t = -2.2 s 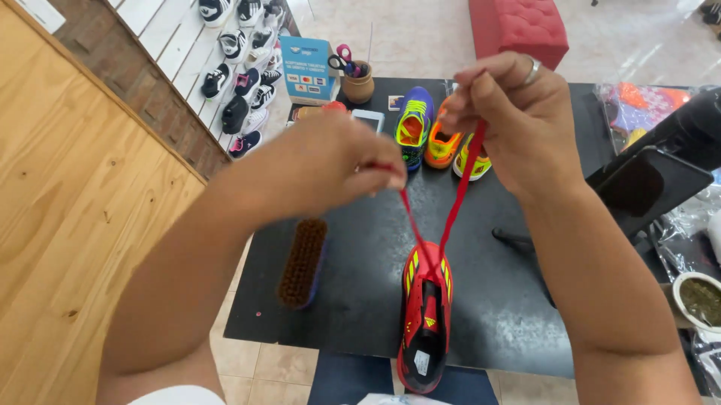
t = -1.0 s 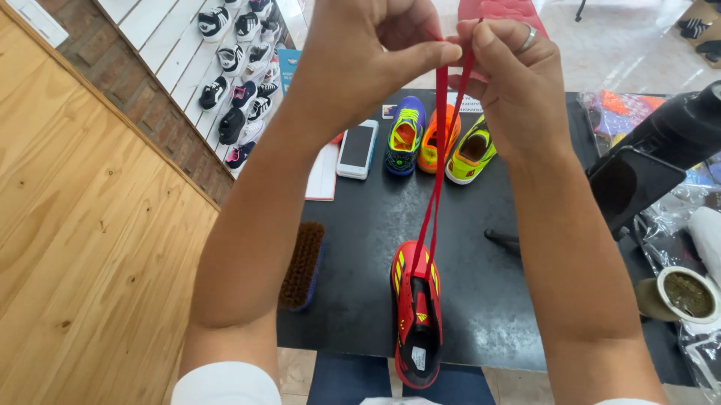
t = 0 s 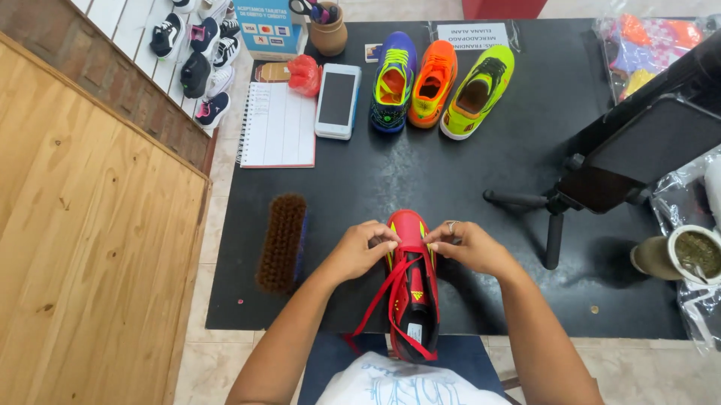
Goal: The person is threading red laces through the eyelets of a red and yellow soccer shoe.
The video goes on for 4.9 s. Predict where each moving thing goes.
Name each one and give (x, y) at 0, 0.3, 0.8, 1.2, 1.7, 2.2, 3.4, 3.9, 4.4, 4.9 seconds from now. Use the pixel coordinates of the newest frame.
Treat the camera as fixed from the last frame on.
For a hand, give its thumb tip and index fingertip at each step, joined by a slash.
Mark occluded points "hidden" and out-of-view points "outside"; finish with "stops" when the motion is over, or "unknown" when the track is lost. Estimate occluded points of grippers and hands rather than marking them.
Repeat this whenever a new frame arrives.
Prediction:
red shoelace: (389, 290) (389, 290) (389, 290) (398, 280) (399, 273) (399, 272) (504, 274) (495, 276) (459, 275) (424, 266)
left hand: (394, 245)/(397, 241) (400, 242)/(400, 241) (402, 242)/(400, 246) (408, 262)/(397, 267) (402, 261)/(396, 267) (397, 259)/(390, 276) (415, 262)/(419, 261) (400, 244)/(405, 243) (406, 254)/(410, 257) (415, 268)/(416, 267)
right hand: (430, 247)/(424, 243) (424, 251)/(423, 248) (417, 253)/(423, 250) (416, 241)/(417, 245) (421, 275)/(419, 249) (422, 266)/(419, 246) (718, 316)/(719, 293) outside (638, 275)/(638, 272) (440, 265)/(435, 264)

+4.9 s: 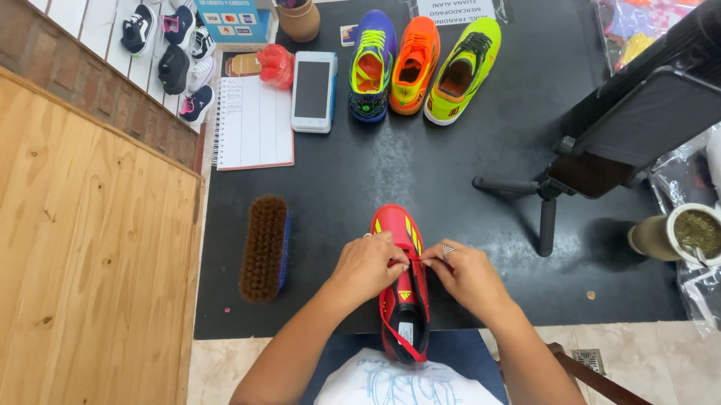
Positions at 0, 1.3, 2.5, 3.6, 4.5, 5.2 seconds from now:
red shoelace: (413, 261) (415, 257) (388, 262) (325, 277) (405, 255) (338, 278)
left hand: (401, 266)/(403, 265) (407, 263)/(408, 262) (351, 266)/(353, 266) (93, 343)/(78, 338) (372, 271)/(368, 283) (205, 375)/(241, 380)
right hand: (427, 262)/(422, 261) (426, 253)/(420, 255) (410, 275)/(420, 242) (406, 274)/(399, 233) (491, 278)/(498, 258) (398, 253)/(404, 253)

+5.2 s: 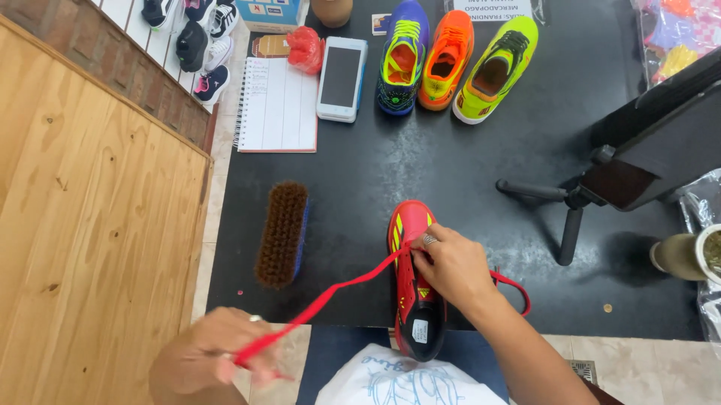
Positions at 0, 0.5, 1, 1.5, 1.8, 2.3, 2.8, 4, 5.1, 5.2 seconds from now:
red shoelace: (366, 277) (388, 275) (365, 270) (308, 281) (310, 264) (375, 245) (377, 241) (433, 270) (441, 264) (438, 266)
left hand: (232, 367)/(262, 372) (411, 254)/(405, 258) (286, 309)/(297, 335) (53, 382)/(104, 404) (133, 321)/(165, 326) (393, 256)/(391, 248) (400, 251)/(397, 243) (424, 285)/(408, 269) (404, 247)/(391, 259) (417, 258)/(397, 262)
right hand: (416, 252)/(423, 254) (416, 249)/(421, 250) (417, 248)/(415, 248) (415, 242)/(413, 242) (410, 241)/(409, 240) (418, 267)/(417, 262) (410, 265)/(410, 258) (483, 297)/(488, 303) (466, 283)/(462, 289) (457, 280)/(456, 289)

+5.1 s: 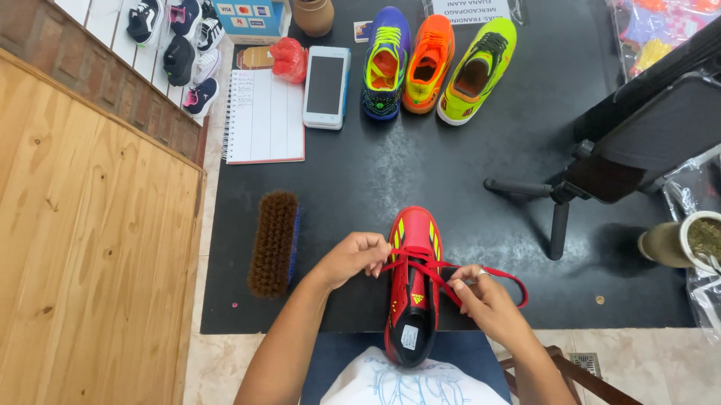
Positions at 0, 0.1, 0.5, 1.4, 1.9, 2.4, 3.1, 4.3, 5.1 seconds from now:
red shoelace: (430, 266) (427, 267) (433, 275) (469, 280) (489, 281) (509, 282) (429, 268) (434, 268) (436, 268)
left hand: (392, 250)/(381, 263) (406, 260)/(386, 265) (418, 275)/(383, 257) (417, 276)/(392, 254) (471, 311)/(474, 313) (459, 329)/(467, 329) (361, 279)/(358, 252) (426, 299)/(423, 280) (423, 288)/(424, 284)
right hand: (456, 283)/(453, 289) (447, 281)/(447, 289) (457, 302)/(477, 316) (588, 321)/(592, 326) (620, 311)/(643, 333) outside (551, 296)/(546, 289) (448, 282)/(444, 289) (433, 285)/(433, 278)

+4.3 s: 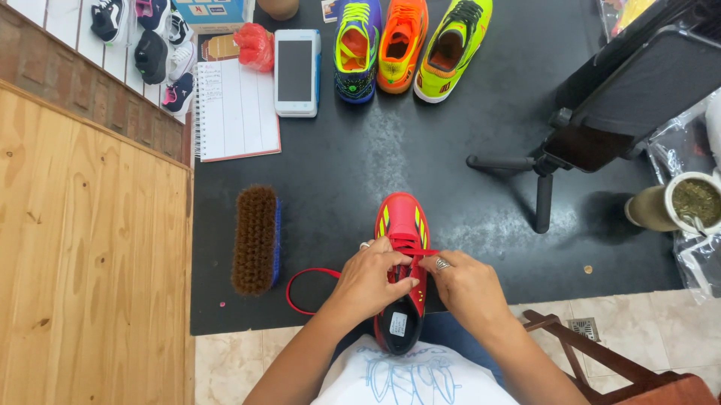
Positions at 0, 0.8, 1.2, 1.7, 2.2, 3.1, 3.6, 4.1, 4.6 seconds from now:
red and yellow soccer shoe: (401, 273) (398, 274) (398, 275) (403, 269) (403, 268) (399, 268) (402, 268) (400, 267) (389, 264)
red shoelace: (419, 252) (421, 252) (424, 260) (428, 251) (421, 241) (400, 252) (411, 239) (384, 258) (373, 266)
left hand: (412, 284)/(409, 265) (409, 272)/(410, 268) (408, 269)/(406, 268) (412, 260)/(407, 261) (400, 258)/(395, 258) (389, 276)/(389, 269) (400, 261)/(391, 258) (356, 263)/(346, 271) (392, 307)/(401, 296)
right hand: (433, 266)/(430, 272) (420, 269)/(419, 262) (437, 247)/(428, 239) (427, 243)/(427, 244) (411, 283)/(419, 232) (415, 277)/(415, 228) (416, 278)/(418, 228) (412, 278)/(412, 229) (412, 305)/(422, 306)

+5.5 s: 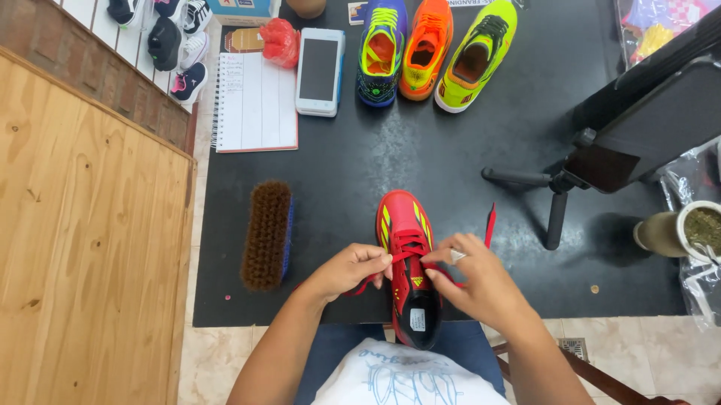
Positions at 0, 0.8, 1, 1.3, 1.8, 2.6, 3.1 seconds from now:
red shoelace: (400, 254) (332, 269) (330, 264) (357, 245) (380, 248) (384, 250) (387, 250)
left hand: (391, 256)/(392, 275) (146, 304)/(169, 335) (143, 289)/(163, 319) (278, 252)/(290, 248) (397, 256)/(392, 247) (401, 258)/(395, 254) (422, 284)/(401, 255)
right hand: (432, 273)/(426, 259) (421, 265)/(409, 259) (421, 264)/(408, 261) (413, 269)/(408, 260) (412, 269)/(408, 259) (412, 273)/(407, 261) (415, 264)/(413, 267)

